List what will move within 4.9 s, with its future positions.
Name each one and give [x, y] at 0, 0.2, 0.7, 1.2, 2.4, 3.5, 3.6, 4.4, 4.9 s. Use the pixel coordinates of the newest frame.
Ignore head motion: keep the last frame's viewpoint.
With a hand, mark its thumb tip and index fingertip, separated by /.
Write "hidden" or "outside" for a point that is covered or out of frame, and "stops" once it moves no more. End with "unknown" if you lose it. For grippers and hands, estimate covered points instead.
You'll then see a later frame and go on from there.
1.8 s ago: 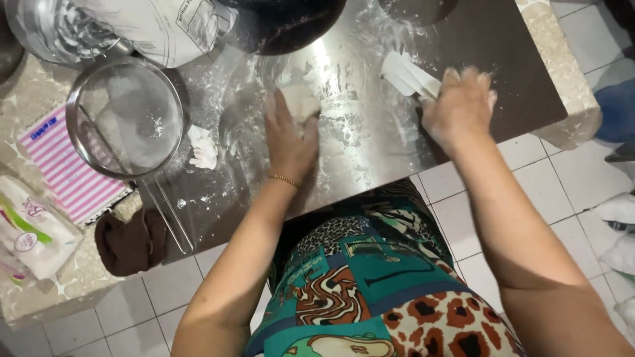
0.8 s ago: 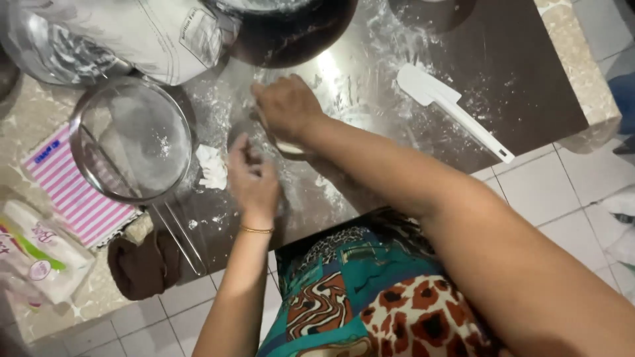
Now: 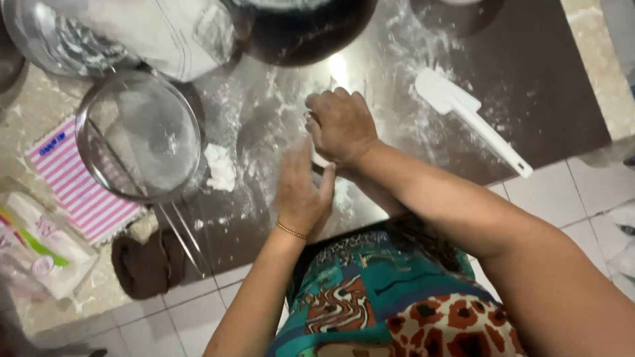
ball of white dough: [323, 147] [320, 135] [309, 132] [292, 155] [322, 141] hidden hidden [329, 168] [315, 124]
left hand: [331, 166]/[310, 138] [326, 146]/[300, 111] [310, 140]/[303, 121] [264, 169]/[242, 141] [328, 159]/[312, 128] [335, 153]/[275, 139] [333, 133]/[273, 117] [342, 200]/[327, 167] [301, 136]/[297, 107]
right hand: [308, 121]/[310, 106] [301, 98]/[306, 88] [311, 107]/[314, 100] [265, 133]/[274, 133] [312, 113]/[315, 105] [282, 151]/[292, 141] [278, 131]/[289, 122] [323, 147]/[323, 131] [309, 143]/[320, 113]

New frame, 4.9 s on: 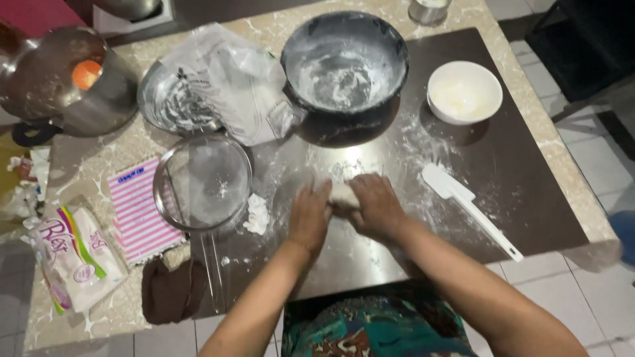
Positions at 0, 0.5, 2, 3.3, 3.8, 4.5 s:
ball of white dough: [342, 196] [362, 220] [370, 213] [358, 201] [351, 212] [393, 179]
left hand: [329, 205]/[329, 181] [335, 238]/[310, 202] [372, 230]/[357, 203] [356, 214]/[351, 202] [360, 220]/[339, 201] [386, 174]/[370, 178]
right hand: [337, 209]/[347, 188] [346, 231]/[355, 207] [368, 193]/[368, 190] [365, 186]/[366, 179] [356, 196]/[358, 187] [390, 192]/[398, 158]

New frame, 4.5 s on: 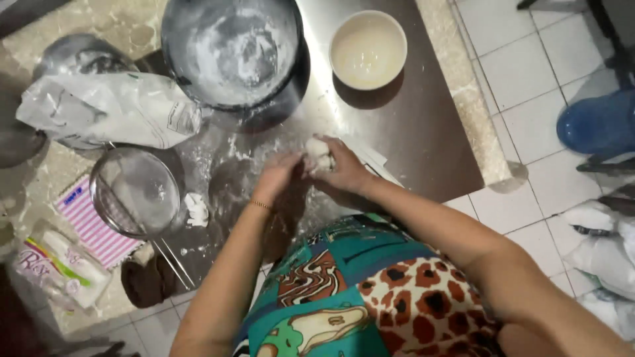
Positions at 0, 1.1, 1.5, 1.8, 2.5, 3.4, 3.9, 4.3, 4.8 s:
ball of white dough: [316, 156] [357, 66] [363, 55] [366, 66] [287, 171] [277, 179] [275, 184] [280, 187] [261, 196]
left hand: [309, 152]/[302, 150] [336, 75]/[328, 60] [339, 71]/[334, 59] [336, 71]/[333, 60] [243, 154]/[280, 164] [281, 183]/[272, 174] [286, 199]/[289, 183] [297, 218]/[295, 189] [163, 185]/[157, 175]
right hand: [309, 177]/[316, 138] [358, 77]/[355, 69] [369, 61]/[365, 53] [365, 60]/[359, 65] [301, 170]/[296, 157] [296, 167]/[292, 156] [313, 195]/[294, 176] [255, 149]/[250, 156] [256, 179]/[257, 184]

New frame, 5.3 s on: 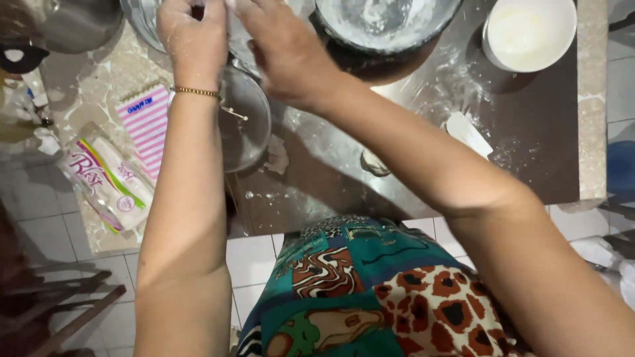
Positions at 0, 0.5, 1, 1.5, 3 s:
white plastic flour bag: [243, 30] [245, 35] [277, 40] [259, 46] [266, 42]
left hand: outside/[215, 18] outside/[208, 3] [265, 17]/[258, 3] [242, 8]/[246, 20] [224, 75]/[217, 63]
right hand: [261, 46]/[231, 8] [259, 27]/[258, 21] outside [243, 13]/[255, 5] [254, 43]/[274, 42]

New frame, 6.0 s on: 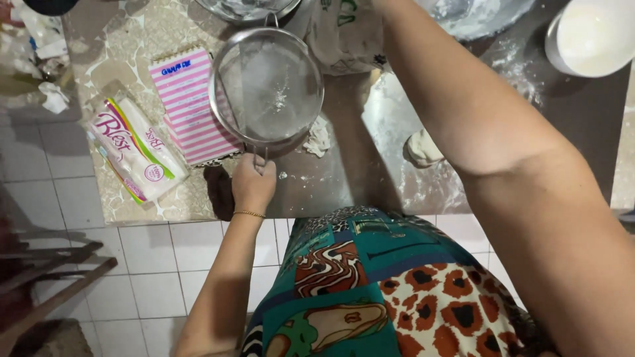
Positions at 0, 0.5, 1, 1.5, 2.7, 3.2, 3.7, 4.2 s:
ball of white dough: [425, 149] [425, 149] [425, 149] hidden hidden [436, 149] [422, 120] [418, 137]
metal sieve with handle: [267, 86] [270, 130] [425, 142] [440, 141] [450, 117] [453, 72] [457, 24] outside
left hand: [270, 165]/[263, 167] [268, 210]/[258, 215] [401, 212]/[384, 218] [422, 207]/[410, 214] [424, 186]/[419, 197] unknown

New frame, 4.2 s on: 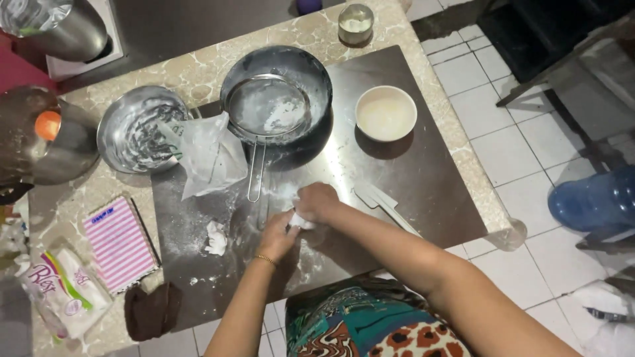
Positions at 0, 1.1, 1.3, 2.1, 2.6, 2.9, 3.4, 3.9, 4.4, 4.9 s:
ball of white dough: [303, 215] [284, 208] [295, 215] [273, 220] [301, 221] [297, 213] [296, 207] [289, 191] [284, 210] [282, 220]
metal sieve with handle: [267, 107] [267, 107] [267, 107] [267, 107] [267, 107] [267, 107] [275, 99] [283, 84] stops
left hand: [299, 226]/[295, 211] [278, 224]/[280, 206] [286, 221]/[286, 208] [273, 228]/[258, 215] [298, 238]/[299, 230] [296, 207]/[291, 183] [305, 144]/[293, 144] [284, 202]/[270, 173] [282, 228]/[283, 201] [280, 224]/[276, 208]
right hand: [292, 204]/[302, 203] [276, 190]/[282, 185] [287, 203]/[289, 193] [260, 194]/[270, 194] [298, 207]/[303, 196] [296, 197]/[301, 189] [286, 177]/[294, 178] [290, 165]/[296, 163] [281, 196]/[284, 196] [270, 200]/[275, 195]

